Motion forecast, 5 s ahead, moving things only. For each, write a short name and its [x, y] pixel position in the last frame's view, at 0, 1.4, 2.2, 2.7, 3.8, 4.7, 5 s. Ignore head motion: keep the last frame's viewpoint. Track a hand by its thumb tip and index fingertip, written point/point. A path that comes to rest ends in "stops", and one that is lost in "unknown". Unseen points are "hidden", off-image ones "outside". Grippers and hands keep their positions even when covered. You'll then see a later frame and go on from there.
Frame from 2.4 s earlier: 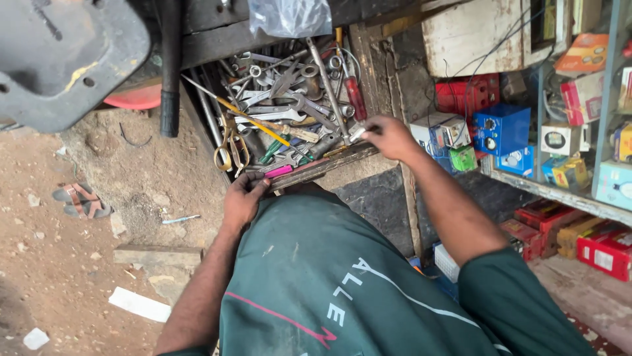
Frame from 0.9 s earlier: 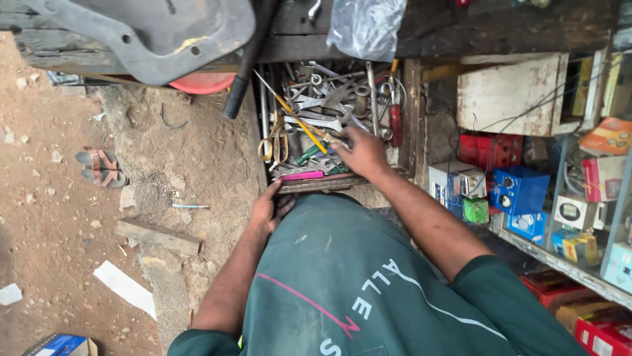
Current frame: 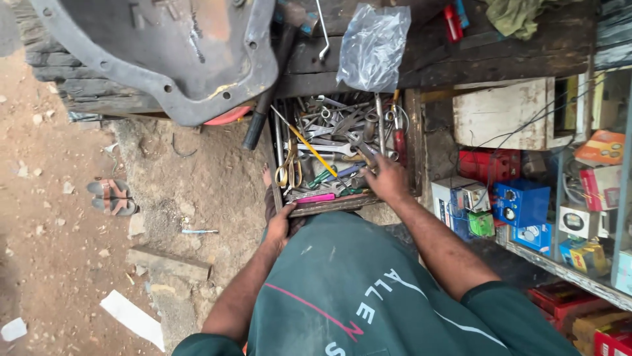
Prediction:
wooden tool drawer: [344, 146] [332, 143] [324, 125] [342, 98] stops
L-shaped steel socket wrench: hidden [336, 174] [405, 161] [272, 105] outside hidden hidden
wooden-handled brush: [365, 152] [362, 136] [362, 136] [362, 136] [362, 136] hidden hidden
left hand: [293, 204]/[297, 203] [264, 191]/[286, 183] [263, 172]/[267, 172] [162, 80]/[201, 80] outside/[259, 2] unknown
right hand: [360, 170]/[373, 159] [368, 187]/[376, 194] [499, 214]/[472, 215] [443, 112]/[440, 97] outside outside outside

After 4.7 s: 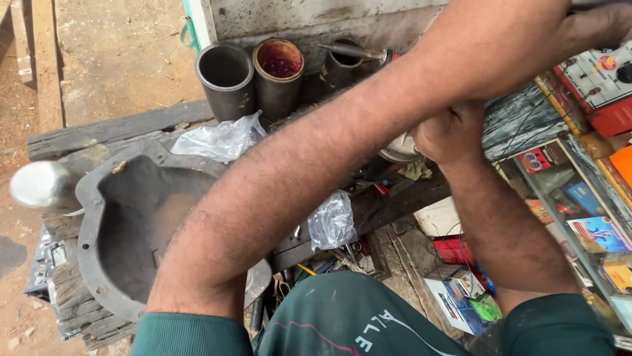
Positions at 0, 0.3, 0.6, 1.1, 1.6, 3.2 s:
L-shaped steel socket wrench: hidden hidden [471, 74] [470, 94] [463, 83] [497, 89]
small steel socket: hidden hidden [377, 143] [374, 153] [366, 148] [392, 159]
starter motor with solenoid: [397, 150] [397, 150] [397, 150] [398, 141] stops
right hand: [424, 94]/[422, 104] [434, 80]/[430, 99] [502, 59]/[479, 39] [608, 37]/[570, 42] [523, 2]/outside [604, 32]/[579, 40]

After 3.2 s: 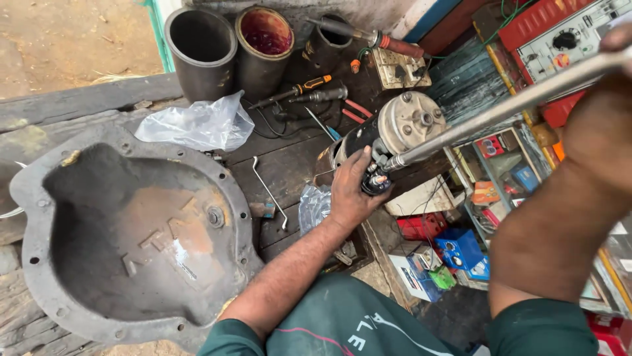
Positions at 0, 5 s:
small steel socket: [393, 164] [397, 141]
starter motor with solenoid: [390, 138] [397, 117]
left hand: [389, 187]/[368, 147] [410, 148]/[387, 131]

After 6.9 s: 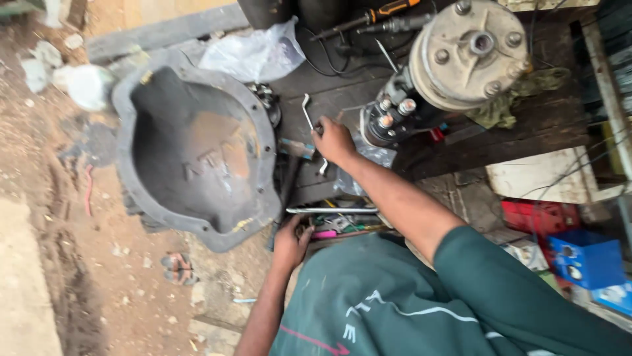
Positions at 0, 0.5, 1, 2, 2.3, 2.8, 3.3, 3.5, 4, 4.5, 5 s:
offset ring spanner: [315, 134] [336, 170] [369, 201] [402, 184] [348, 178] [417, 169] [350, 170] [371, 187] [365, 181] [412, 173] [343, 176]
left hand: [312, 229]/[305, 213] [278, 220]/[279, 208] [337, 170]/[335, 146] [427, 99]/[407, 35] [428, 97]/[410, 36] [427, 100]/[410, 36] [429, 101]/[409, 35] [430, 102]/[411, 35] [425, 103]/[409, 41] [427, 108]/[412, 45] [431, 107]/[416, 43]
right hand: [311, 133]/[318, 124] [338, 157]/[341, 154] [366, 173]/[359, 171] [374, 151]/[364, 153] [346, 147]/[337, 149] [377, 147]/[368, 153] [351, 145]/[341, 150] [351, 152]/[343, 150] [359, 148]/[349, 151] [372, 147]/[364, 154] [349, 149]/[337, 153]

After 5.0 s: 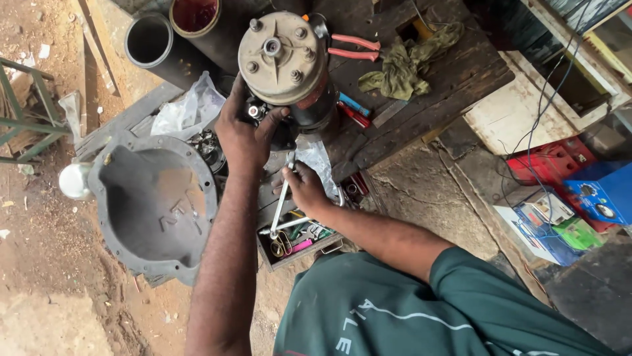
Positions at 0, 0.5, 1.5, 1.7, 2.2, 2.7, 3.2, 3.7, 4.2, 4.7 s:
offset ring spanner: [282, 196] [275, 179] [293, 193] [272, 195] [343, 181] [286, 196] [345, 159] [279, 193] [330, 186] [296, 192]
right hand: [284, 169]/[280, 176] [282, 161]/[278, 161] [290, 165]/[286, 173] [282, 160]/[276, 166] [312, 153]/[313, 158] [289, 162]/[284, 169] [309, 157]/[315, 160] [283, 161]/[280, 167] [300, 163]/[301, 173] [286, 152]/[288, 160]

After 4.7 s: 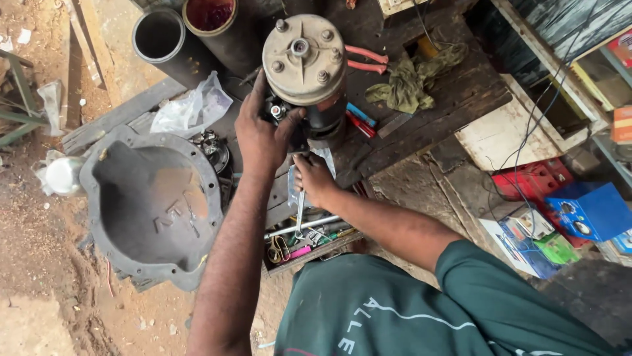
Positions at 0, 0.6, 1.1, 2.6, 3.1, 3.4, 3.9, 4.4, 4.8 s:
offset ring spanner: [301, 196] [291, 194] hidden [309, 195] [321, 191] [339, 189] [368, 171] [329, 172] [335, 143]
starter motor with solenoid: [306, 79] [307, 83] [314, 85] [304, 79] [299, 77] [297, 75] [296, 63] [314, 62] [305, 56]
left hand: [305, 114]/[262, 70] [304, 116]/[263, 70] [324, 162]/[256, 135] [296, 118]/[262, 70] [298, 118]/[261, 77] [302, 119]/[265, 76] [301, 146]/[327, 55] [404, 62]/[368, 58] [405, 56]/[366, 43]
right hand: [295, 155]/[295, 163] [295, 163]/[292, 168] [302, 171]/[292, 174] [290, 209]/[299, 195] [307, 216]/[311, 199] [331, 216]/[329, 199] [360, 164]/[357, 172] [327, 162]/[327, 155] [330, 138]/[331, 128]

